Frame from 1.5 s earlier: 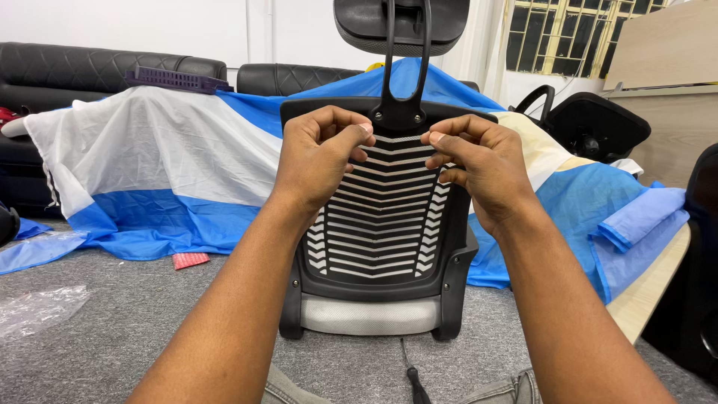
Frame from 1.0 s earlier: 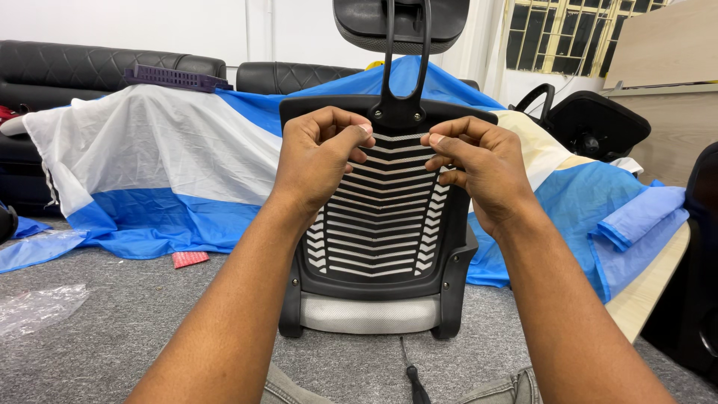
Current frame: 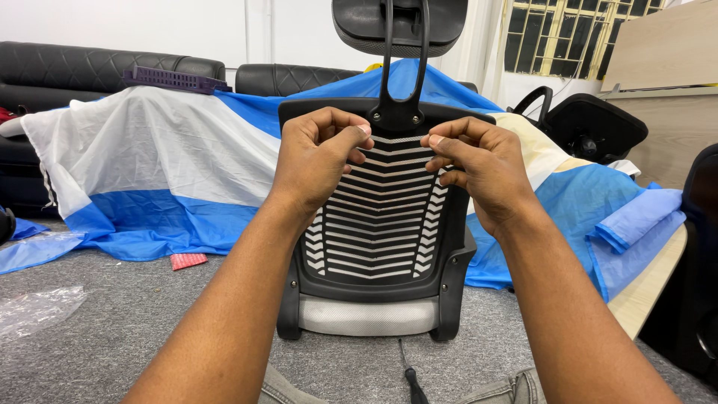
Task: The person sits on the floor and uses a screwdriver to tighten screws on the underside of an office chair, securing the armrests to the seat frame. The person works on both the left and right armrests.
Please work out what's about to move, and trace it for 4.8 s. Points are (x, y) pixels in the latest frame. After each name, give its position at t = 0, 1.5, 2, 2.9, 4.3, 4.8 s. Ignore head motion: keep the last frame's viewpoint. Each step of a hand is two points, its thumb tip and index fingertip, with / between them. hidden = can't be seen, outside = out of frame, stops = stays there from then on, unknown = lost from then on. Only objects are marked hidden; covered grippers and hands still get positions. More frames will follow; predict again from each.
black-handled screwdriver: (412, 379) (412, 379) (412, 379) (412, 379) (395, 330) (396, 317)
left hand: (364, 129)/(369, 132) (364, 161)/(367, 168) (346, 214)/(350, 218) (348, 264)/(353, 264) (351, 296)/(354, 300) (350, 294)/(353, 299)
right hand: (434, 138)/(430, 137) (424, 167)/(421, 165) (403, 214)/(399, 214) (402, 261)/(398, 260) (401, 357)/(422, 345) (416, 331)/(421, 338)

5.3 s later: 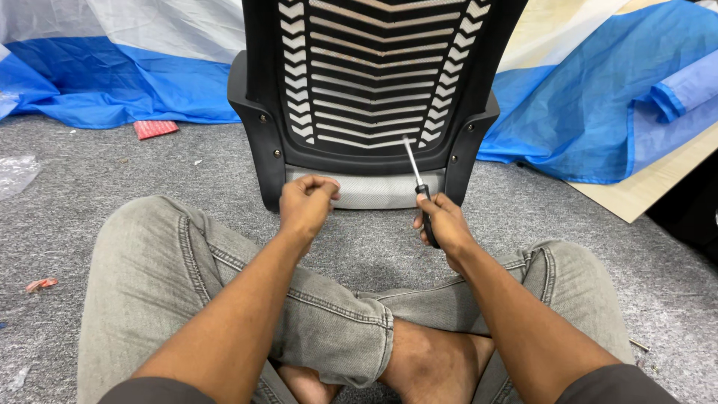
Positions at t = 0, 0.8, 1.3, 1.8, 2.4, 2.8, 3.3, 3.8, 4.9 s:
black-handled screwdriver: (423, 196) (430, 137) (414, 132) (407, 132) (413, 126) (421, 126) (427, 156) (407, 177) (361, 210)
black office chair with slatted back: (368, 85) (368, 85) (366, 82) (364, 80) (367, 80) (367, 87) (389, 101) (399, 109) (390, 108)
left hand: (334, 186)/(337, 188) (290, 160)/(287, 158) (284, 154)/(249, 146) (297, 165)/(254, 151) (303, 178)/(259, 172) (303, 192)/(277, 198) (321, 214)/(289, 212) (331, 215)/(316, 221) (321, 185)/(295, 133)
right hand: (421, 196)/(420, 210) (416, 143)/(416, 160) (402, 144)/(402, 159) (396, 147)/(396, 161) (401, 142)/(401, 158) (408, 141)/(406, 156) (413, 170)/(413, 186) (401, 196)/(405, 198) (374, 233)/(364, 211)

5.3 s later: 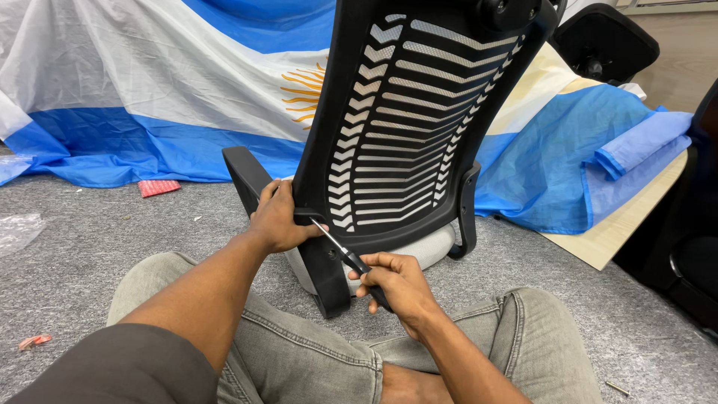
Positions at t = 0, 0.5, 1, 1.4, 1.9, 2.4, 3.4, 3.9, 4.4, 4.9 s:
black-handled screwdriver: (352, 260) (353, 258) (353, 256) (353, 255) (355, 251) (357, 248) (360, 248) (362, 246) (363, 251) (358, 254)
right hand: (366, 275)/(353, 266) (369, 268)/(359, 263) (367, 263)/(357, 263) (367, 262)/(357, 260) (367, 271)/(364, 249) (364, 262)/(370, 245) (374, 256)/(386, 253) (378, 258)/(388, 257) (379, 267)/(390, 253) (370, 272)/(382, 255)

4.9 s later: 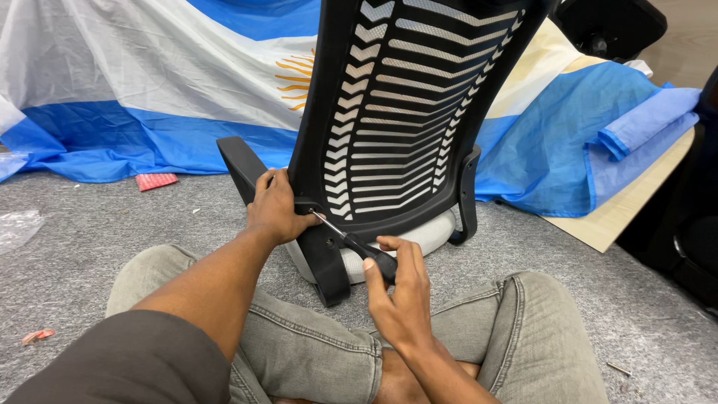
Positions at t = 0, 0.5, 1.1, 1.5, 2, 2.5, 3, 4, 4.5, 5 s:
right hand: (368, 262)/(380, 244) (365, 267)/(373, 247) (365, 264)/(375, 246) (371, 280)/(362, 252) (371, 274)/(356, 252) (354, 283)/(344, 268) (362, 270)/(364, 255) (367, 273)/(355, 265) (373, 279)/(354, 262) (377, 272)/(361, 252)

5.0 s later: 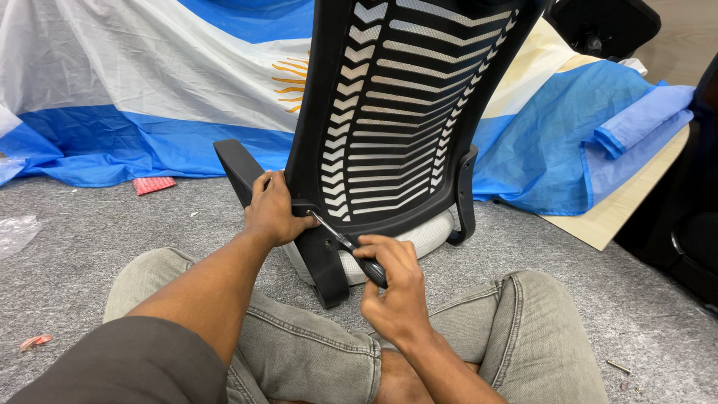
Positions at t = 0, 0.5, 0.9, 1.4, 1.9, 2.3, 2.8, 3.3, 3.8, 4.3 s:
right hand: (374, 274)/(357, 254) (369, 282)/(359, 250) (367, 270)/(354, 245) (375, 287)/(357, 252) (369, 282)/(359, 247) (363, 275)/(346, 258) (369, 274)/(354, 255) (360, 274)/(347, 256) (351, 282)/(344, 260) (344, 281)/(346, 261)

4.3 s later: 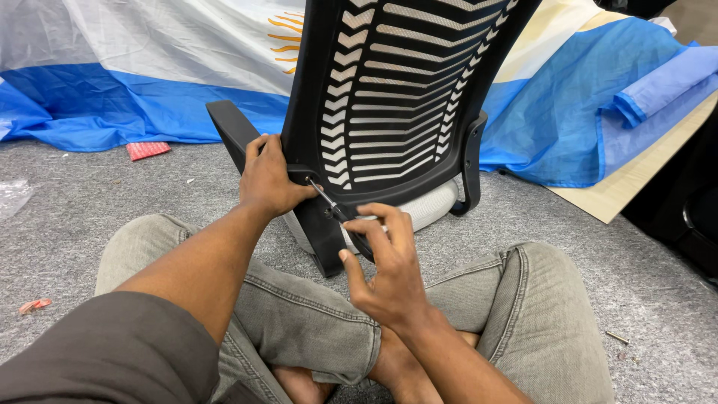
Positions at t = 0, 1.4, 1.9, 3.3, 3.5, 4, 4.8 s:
black-handled screwdriver: (342, 218) (351, 215) (352, 214) (353, 216) (355, 218) (359, 218) (362, 224)
left hand: (319, 192)/(279, 140) (302, 157)/(286, 147) (302, 156)/(283, 141) (289, 167)/(226, 159) (298, 190)/(274, 189) (314, 198)/(292, 182) (310, 196)/(305, 190)
right hand: (348, 254)/(351, 233) (361, 241)/(368, 221) (368, 241)/(371, 223) (372, 241)/(361, 231) (375, 240)/(365, 232) (377, 240)/(373, 232) (378, 244)/(374, 232)

